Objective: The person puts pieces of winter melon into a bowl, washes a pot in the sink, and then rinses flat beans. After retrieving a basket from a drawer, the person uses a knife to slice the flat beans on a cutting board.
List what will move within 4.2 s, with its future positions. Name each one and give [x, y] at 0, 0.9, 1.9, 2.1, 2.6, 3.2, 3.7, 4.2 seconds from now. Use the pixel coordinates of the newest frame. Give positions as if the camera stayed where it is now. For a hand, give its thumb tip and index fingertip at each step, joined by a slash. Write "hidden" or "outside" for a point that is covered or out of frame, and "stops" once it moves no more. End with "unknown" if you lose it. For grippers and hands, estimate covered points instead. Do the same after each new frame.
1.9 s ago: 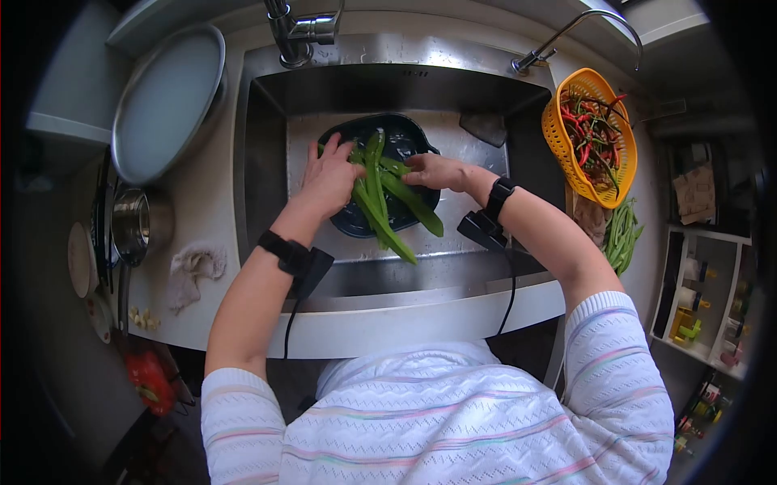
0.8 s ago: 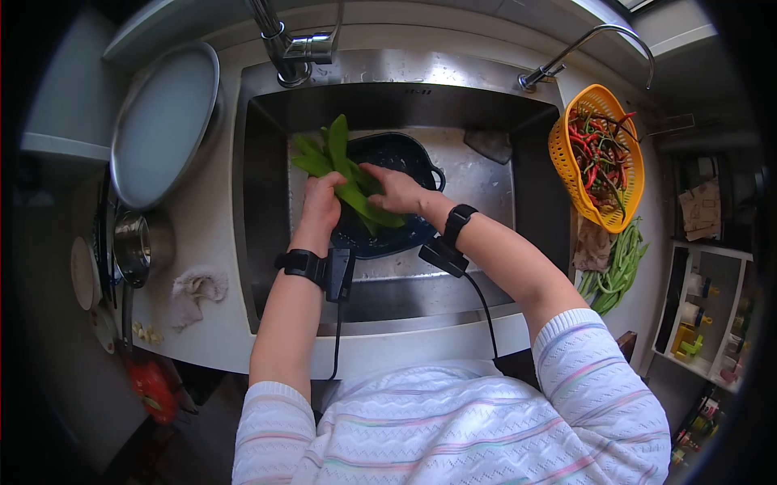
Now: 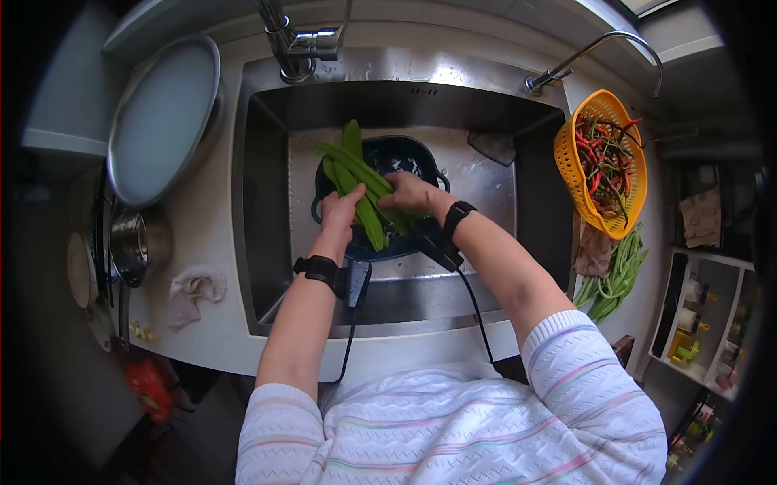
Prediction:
bunch of green flat beans: [362, 188] [379, 174] [392, 171] [389, 175] [389, 176] [391, 179] [387, 181] [339, 175]
left hand: [363, 188]/[351, 182] [388, 203]/[372, 173] [377, 200]/[374, 180] [367, 199]/[361, 185] [369, 195]/[370, 188] [379, 193]/[384, 187] [362, 194]/[358, 187] [364, 211]/[342, 190]
right hand: [382, 206]/[377, 185] [390, 165]/[400, 151] [382, 176]/[389, 176] [398, 176]/[407, 179] [363, 187]/[368, 192] [388, 158]/[383, 170] [415, 165]/[412, 175] [395, 194]/[402, 168]

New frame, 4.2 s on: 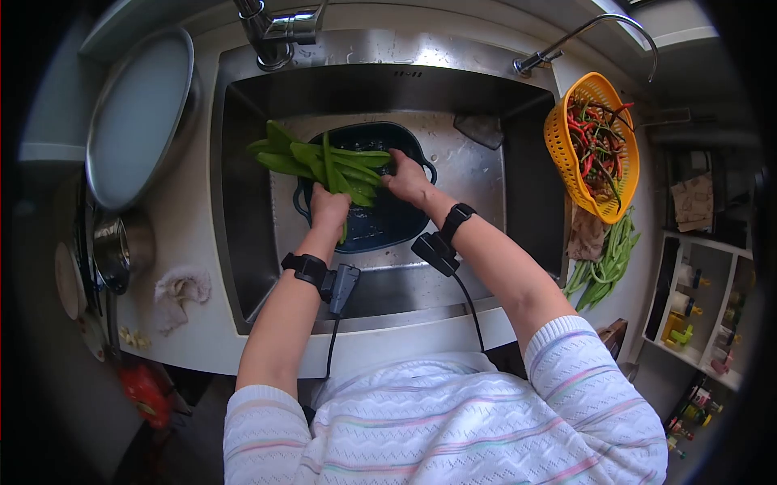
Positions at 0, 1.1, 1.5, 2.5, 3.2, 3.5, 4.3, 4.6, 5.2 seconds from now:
bunch of green flat beans: [322, 164] [336, 178] [343, 179] [356, 165] [552, 286] [584, 382] [583, 392] stops
left hand: [348, 200]/[325, 179] [353, 169]/[332, 165] [360, 170]/[345, 163] [373, 179]/[373, 153] [542, 316]/[567, 300] [585, 389]/[594, 389] [568, 411]/[591, 401] stops
right hand: [380, 181]/[387, 154] [375, 187]/[377, 166] [368, 206]/[359, 184] [509, 293]/[499, 267] [564, 414]/[576, 410] [563, 423]/[572, 420] stops

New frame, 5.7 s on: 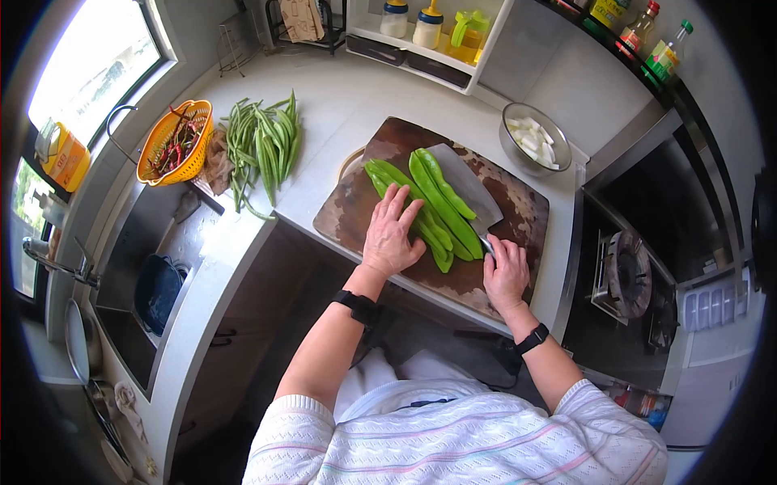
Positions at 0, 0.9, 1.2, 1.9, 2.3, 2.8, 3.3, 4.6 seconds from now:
black mesh drawer with red bags: hidden hidden hidden hidden hidden [249, 468] [264, 466] [267, 447]
left hand: [416, 240]/[420, 202] [381, 279]/[376, 247] [279, 393]/[268, 378] outside outside [286, 476]/[266, 476] [284, 450]/[269, 451] [280, 473]/[276, 472]
right hand: [489, 258]/[492, 237] [497, 250]/[496, 229] [502, 239]/[498, 218] [325, 459]/[316, 455] [355, 471]/[349, 467] [347, 479]/[343, 475] [347, 472]/[344, 468] [280, 437]/[280, 431]

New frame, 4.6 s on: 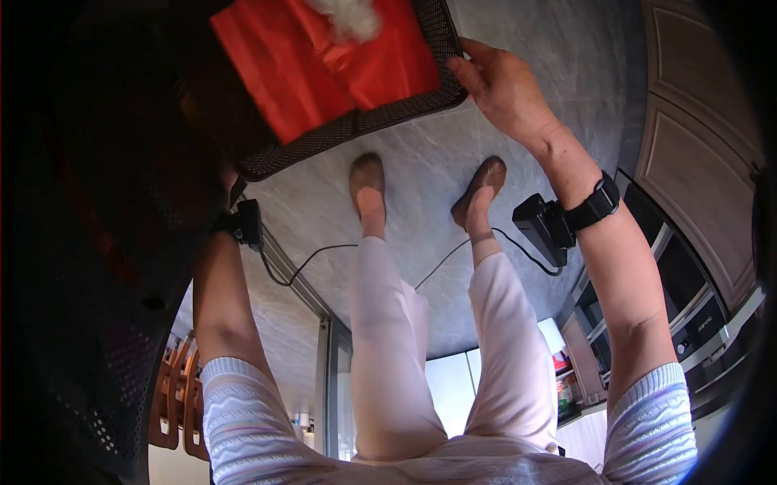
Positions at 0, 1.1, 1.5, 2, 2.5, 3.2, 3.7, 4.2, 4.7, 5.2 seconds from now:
black mesh drawer with red bags: [328, 67] [276, 119] hidden hidden hidden hidden hidden hidden hidden hidden
small orange plastic basket: hidden [314, 321] [346, 329] hidden hidden hidden hidden hidden hidden hidden
left hand: [239, 162]/[230, 155] [295, 337]/[294, 328] [315, 346]/[313, 330] unknown
right hand: [452, 64]/[450, 50] [367, 254]/[355, 225] [657, 271]/[655, 241] [698, 374]/[700, 361] unknown

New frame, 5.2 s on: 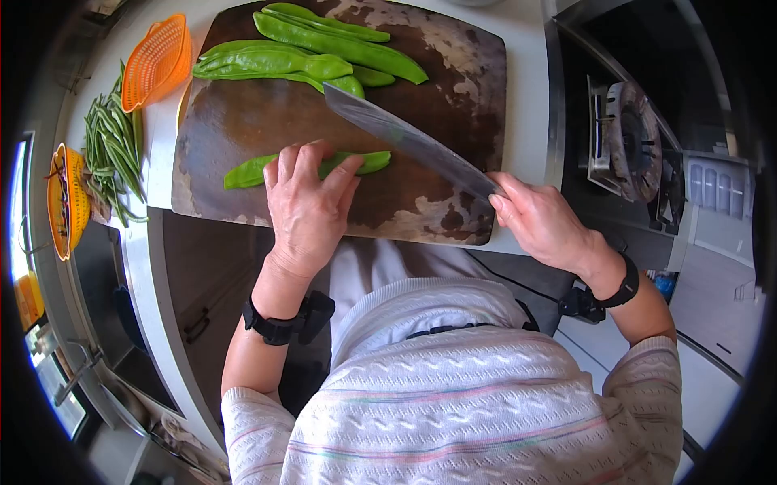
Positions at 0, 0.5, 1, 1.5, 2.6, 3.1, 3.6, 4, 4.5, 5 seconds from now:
single green flat bean: [308, 167] [296, 126] [282, 187] [290, 195] [286, 196] stops
steel cleaver: [422, 145] [423, 145] [424, 141] [400, 156] [362, 169] [336, 168] [330, 169] [344, 171] [330, 171] [317, 163]
left hand: [349, 180]/[354, 160] [290, 134]/[294, 110] [237, 214]/[204, 197] [333, 182]/[331, 168] [341, 180]/[337, 170] stops
right hand: [494, 202]/[492, 187] [493, 202]/[497, 195] [494, 200]/[498, 193] [479, 210]/[475, 191] [470, 201]/[448, 173] [445, 198]/[426, 177] [438, 194]/[419, 173] [453, 200]/[434, 177] [430, 194]/[415, 176] [417, 190]/[406, 170]

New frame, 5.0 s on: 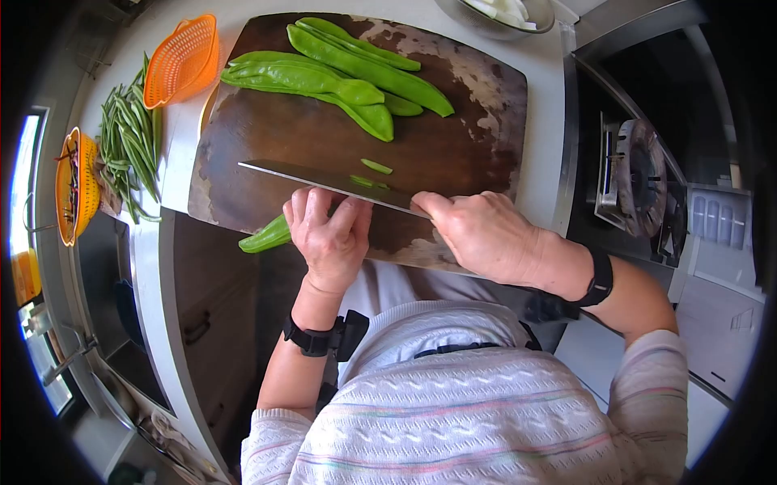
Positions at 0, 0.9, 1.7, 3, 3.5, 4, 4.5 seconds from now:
steel cleaver: [342, 187] [360, 193] [370, 182] [350, 175] [349, 171] [339, 172] [325, 194]
left hand: [365, 201]/[364, 200] [360, 200]/[359, 192] [358, 200]/[356, 194] [354, 202]/[355, 196] [355, 201]/[353, 195] [344, 204]/[345, 197] [347, 204]/[345, 197]
right hand: [439, 222]/[430, 202] [454, 226]/[454, 221] [461, 223]/[466, 219] [442, 214]/[449, 204] [442, 209]/[451, 198] [446, 216]/[442, 201] [429, 222]/[429, 212]

